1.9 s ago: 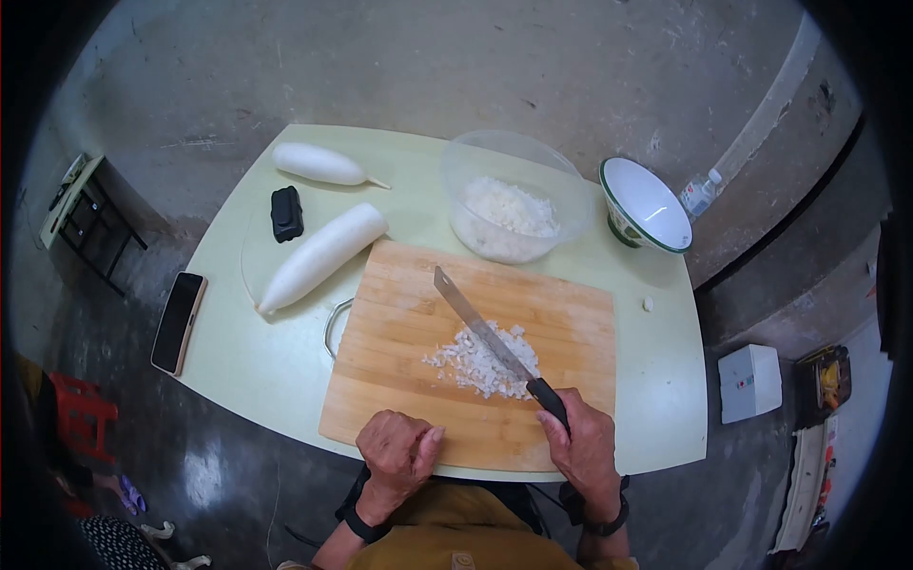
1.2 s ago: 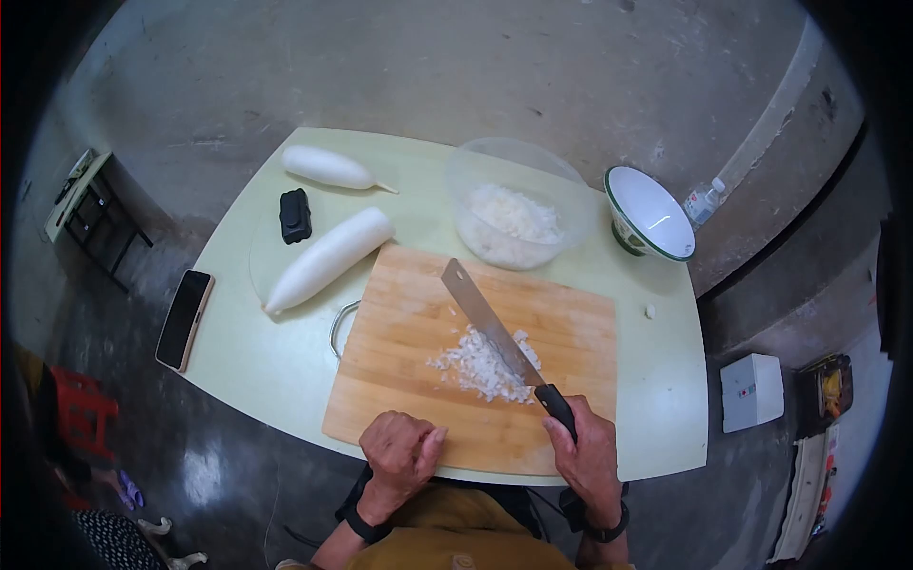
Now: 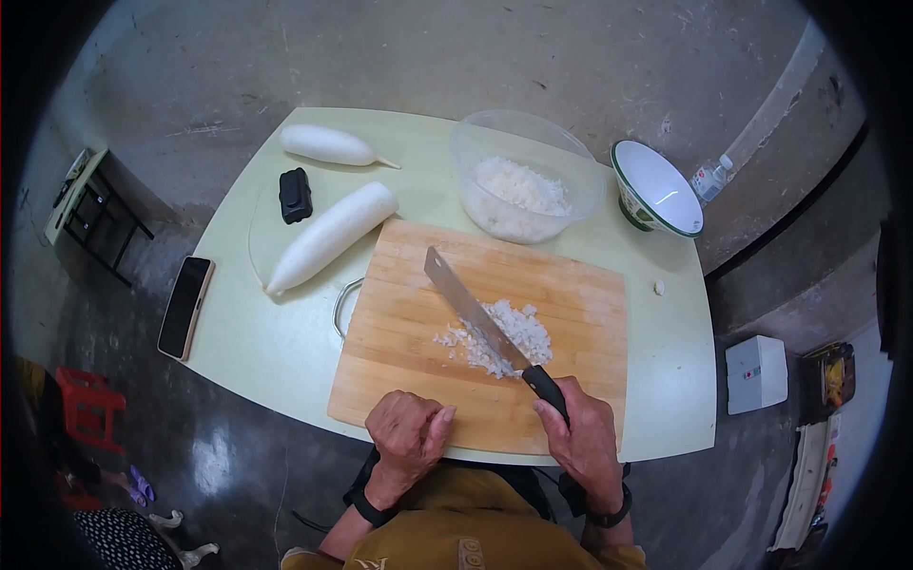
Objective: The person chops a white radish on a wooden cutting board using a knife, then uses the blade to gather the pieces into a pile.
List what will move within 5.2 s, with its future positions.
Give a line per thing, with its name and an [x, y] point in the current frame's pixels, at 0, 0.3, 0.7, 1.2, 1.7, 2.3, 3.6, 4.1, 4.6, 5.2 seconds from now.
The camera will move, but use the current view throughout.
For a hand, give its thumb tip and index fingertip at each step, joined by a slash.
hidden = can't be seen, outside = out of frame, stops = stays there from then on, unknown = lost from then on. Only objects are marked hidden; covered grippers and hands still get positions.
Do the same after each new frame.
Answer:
black-handled kitchen knife: [496, 335] [493, 332] [482, 339] [493, 332] [489, 330] [490, 340] [496, 338] [510, 321] stops

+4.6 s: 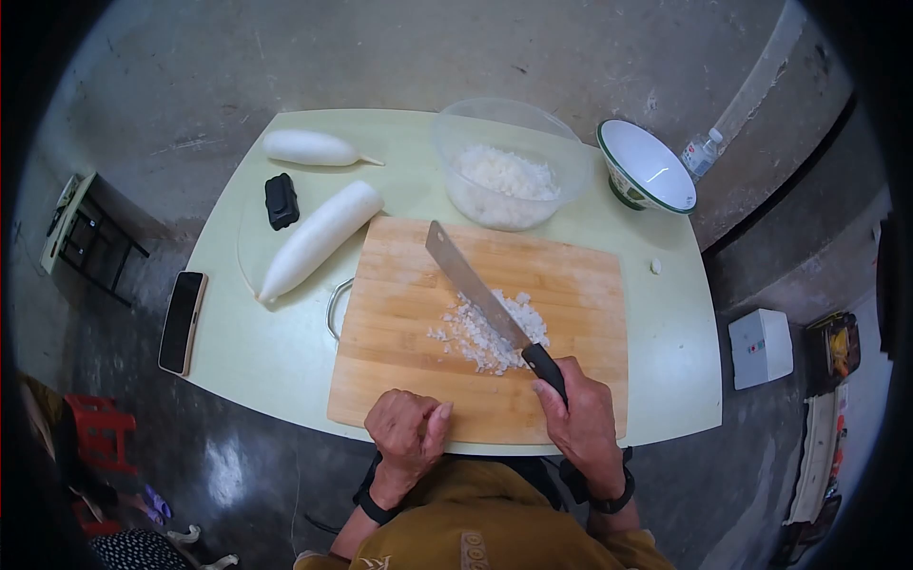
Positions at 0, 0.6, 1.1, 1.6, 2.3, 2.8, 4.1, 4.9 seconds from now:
black-handled kitchen knife: [498, 315] [504, 314] [498, 312] [503, 305] [520, 312] [520, 313] [529, 311] [516, 321]
right hand: [537, 384]/[550, 375] [538, 381]/[551, 372] [536, 379]/[550, 375] [539, 378]/[552, 372] [551, 380]/[563, 370] [556, 384]/[567, 376] [562, 382]/[573, 376] [552, 387]/[566, 380]

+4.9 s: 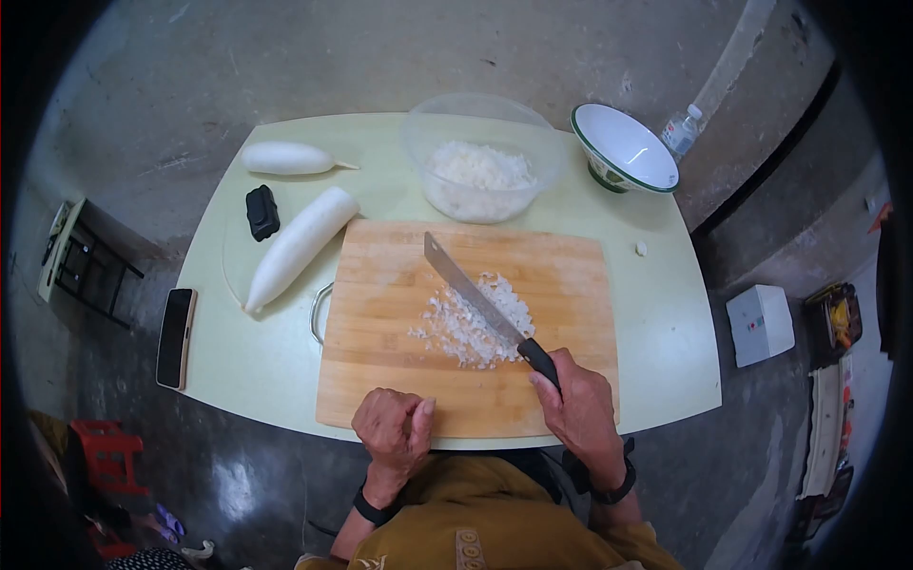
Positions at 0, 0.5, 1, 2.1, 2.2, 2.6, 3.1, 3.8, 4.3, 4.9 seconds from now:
black-handled kitchen knife: [494, 313] [491, 313] [503, 306] [508, 307] [508, 302] [509, 306] [503, 313] [483, 324] [495, 314] [493, 314]

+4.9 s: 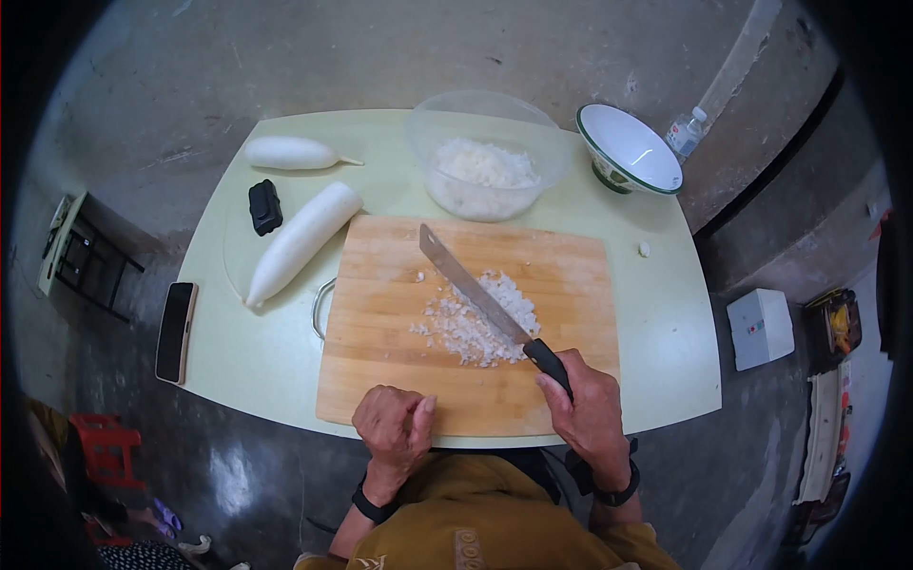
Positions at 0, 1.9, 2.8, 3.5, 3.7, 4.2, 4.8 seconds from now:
black-handled kitchen knife: [496, 312] [481, 316] [484, 305] [512, 310] [558, 296] [573, 291] [568, 305]
right hand: [540, 378]/[551, 369] [531, 375]/[543, 364] [531, 366]/[544, 357] [557, 373]/[568, 362] [586, 364]/[597, 353] [604, 352]/[612, 349] [595, 370]/[604, 362]

